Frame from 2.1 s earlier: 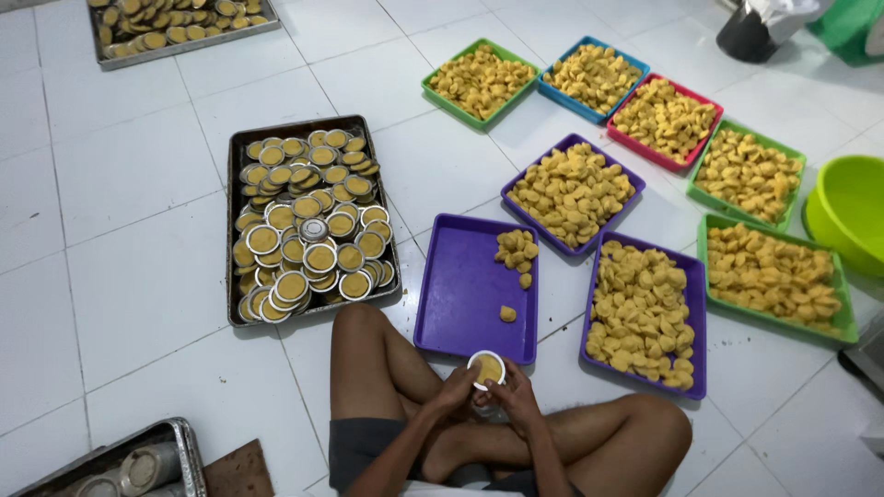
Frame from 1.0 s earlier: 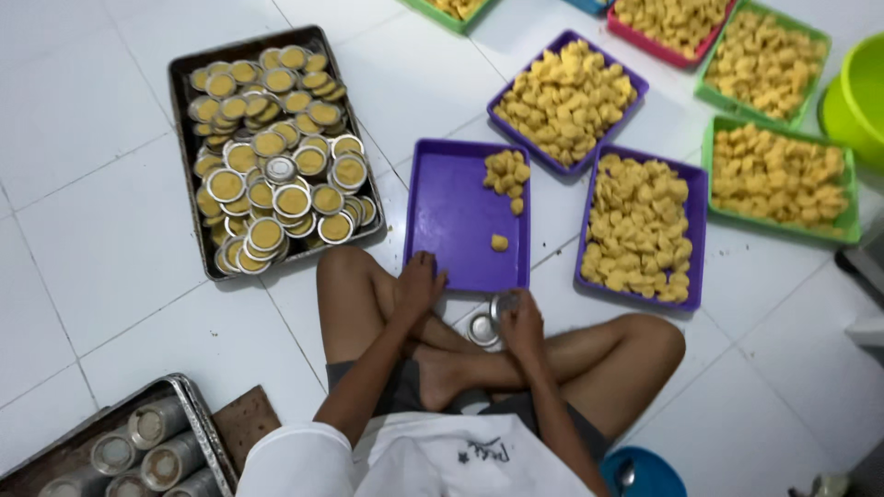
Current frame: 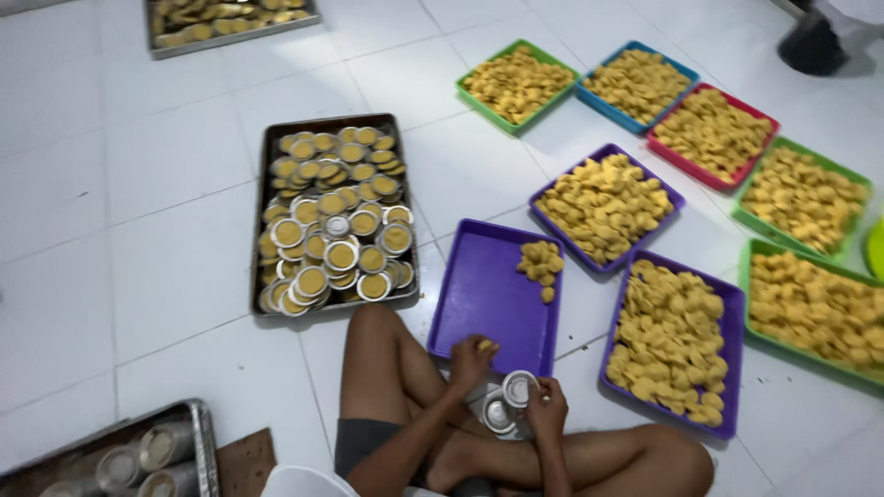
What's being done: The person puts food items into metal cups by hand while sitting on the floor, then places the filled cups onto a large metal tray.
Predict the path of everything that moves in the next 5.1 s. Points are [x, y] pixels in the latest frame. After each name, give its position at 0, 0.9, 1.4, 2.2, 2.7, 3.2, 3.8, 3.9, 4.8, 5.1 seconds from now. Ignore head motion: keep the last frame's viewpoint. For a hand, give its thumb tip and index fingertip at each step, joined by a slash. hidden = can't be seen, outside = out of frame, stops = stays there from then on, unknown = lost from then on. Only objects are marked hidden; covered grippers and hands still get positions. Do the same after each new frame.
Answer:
small round metal cup: [519, 388] [546, 394] [537, 386] [455, 263] [331, 250] hidden hidden hidden hidden hidden
small round metal cup: [499, 413] [499, 413] [499, 413] [499, 413] [496, 410] [497, 412] [491, 396] [485, 396] [515, 390] [521, 395]
piece of yellow dough: [486, 347] [542, 394] [537, 387] [455, 263] hidden hidden hidden hidden hidden hidden
piece of yellow dough: hidden hidden hidden hidden hidden hidden hidden hidden [502, 371] [523, 397]
left hand: [503, 347]/[497, 348] [559, 380]/[551, 396] [538, 378]/[543, 386] [460, 264]/[465, 256] [357, 253]/[340, 243] [492, 237]/[487, 223] [551, 277]/[550, 244] [545, 275]/[547, 244] [504, 362]/[509, 369] [536, 396]/[524, 385]
right hand: [533, 381]/[534, 381] [556, 385]/[555, 385] [550, 385]/[549, 381] [514, 391]/[515, 387] [516, 413]/[506, 396] [517, 414]/[508, 403] [497, 403]/[493, 388] [492, 401]/[489, 387] [526, 385]/[523, 380] [540, 387]/[527, 392]

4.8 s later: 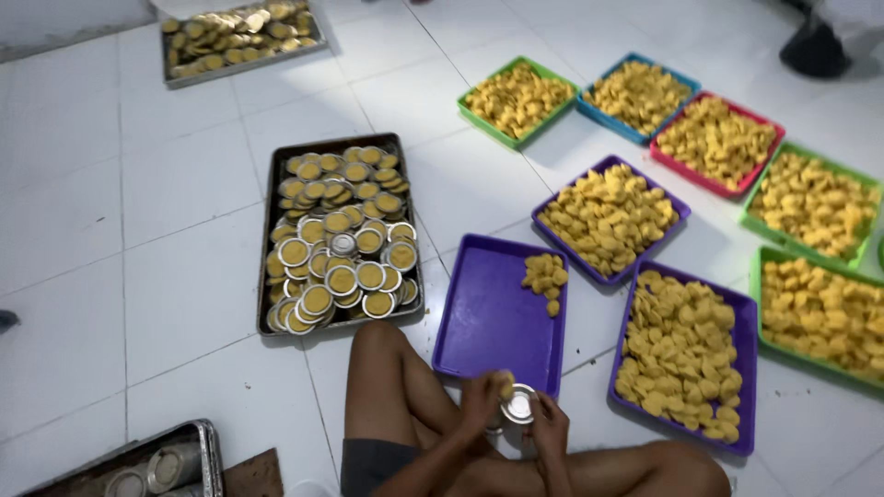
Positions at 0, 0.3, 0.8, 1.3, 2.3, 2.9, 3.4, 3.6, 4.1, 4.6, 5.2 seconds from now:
small round metal cup: [519, 403] [525, 408] [523, 411] [525, 430] hidden hidden hidden hidden hidden hidden hidden
small round metal cup: hidden hidden [486, 404] [486, 404] [491, 415] [510, 414] [506, 416] [509, 415] [526, 408] [538, 410] [545, 405]
piece of yellow dough: [506, 384] [527, 410] [523, 410] [526, 429] hidden hidden hidden hidden hidden hidden hidden
piece of yellow dough: hidden hidden hidden hidden hidden hidden hidden [525, 279] [501, 321] [534, 417] [545, 406]
left hand: [507, 374]/[513, 381] [540, 409]/[528, 398] [535, 414]/[535, 418] [535, 410]/[537, 424] [345, 272]/[318, 272] [511, 304]/[507, 298] [541, 293]/[520, 264] [537, 280]/[517, 274] [521, 326]/[502, 315] [546, 412]/[536, 414] [559, 414]/[561, 409]
right hand: [531, 398]/[528, 393] [544, 400]/[532, 405] [532, 406]/[527, 396] [530, 408]/[523, 413] [510, 425]/[505, 408] [529, 419]/[522, 411] [523, 415]/[520, 411] [529, 417]/[518, 404] [530, 403]/[525, 393] [558, 400]/[548, 406] [559, 400]/[549, 397]

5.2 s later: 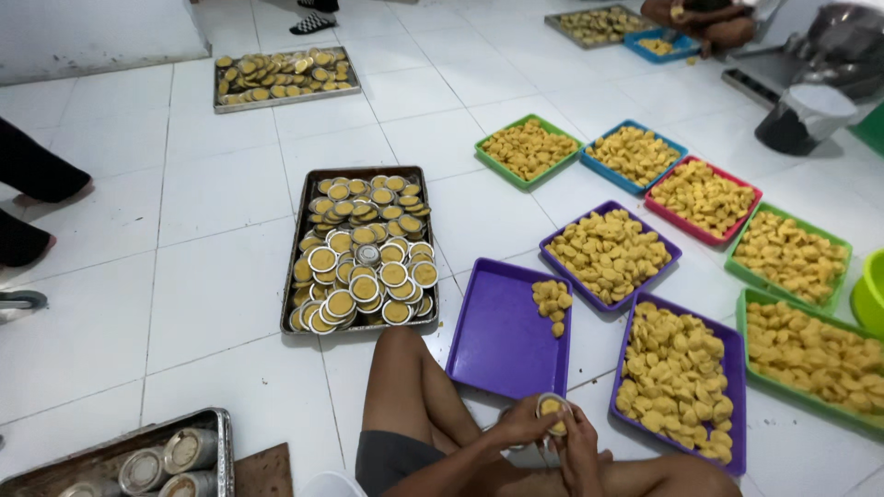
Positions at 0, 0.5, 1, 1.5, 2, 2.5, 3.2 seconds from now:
small round metal cup: [552, 411] [554, 424] [551, 402] [425, 282] [322, 262] stops
small round metal cup: [514, 435] [514, 435] [510, 430] [507, 425] [514, 430] [537, 451] [550, 425]
piece of yellow dough: [552, 413] [554, 426] [551, 402] [425, 283] [322, 262] stops
left hand: [565, 420]/[566, 417] [564, 410]/[564, 428] [553, 412]/[556, 400] [424, 288]/[435, 293] [443, 301]/[454, 307] [468, 316]/[467, 316] [541, 323]/[543, 309]
right hand: [564, 411]/[555, 408] [559, 410]/[556, 416] [554, 412]/[551, 401] [517, 442]/[517, 421] [517, 432]/[535, 432] [551, 448]/[549, 442] [558, 437]/[559, 437]

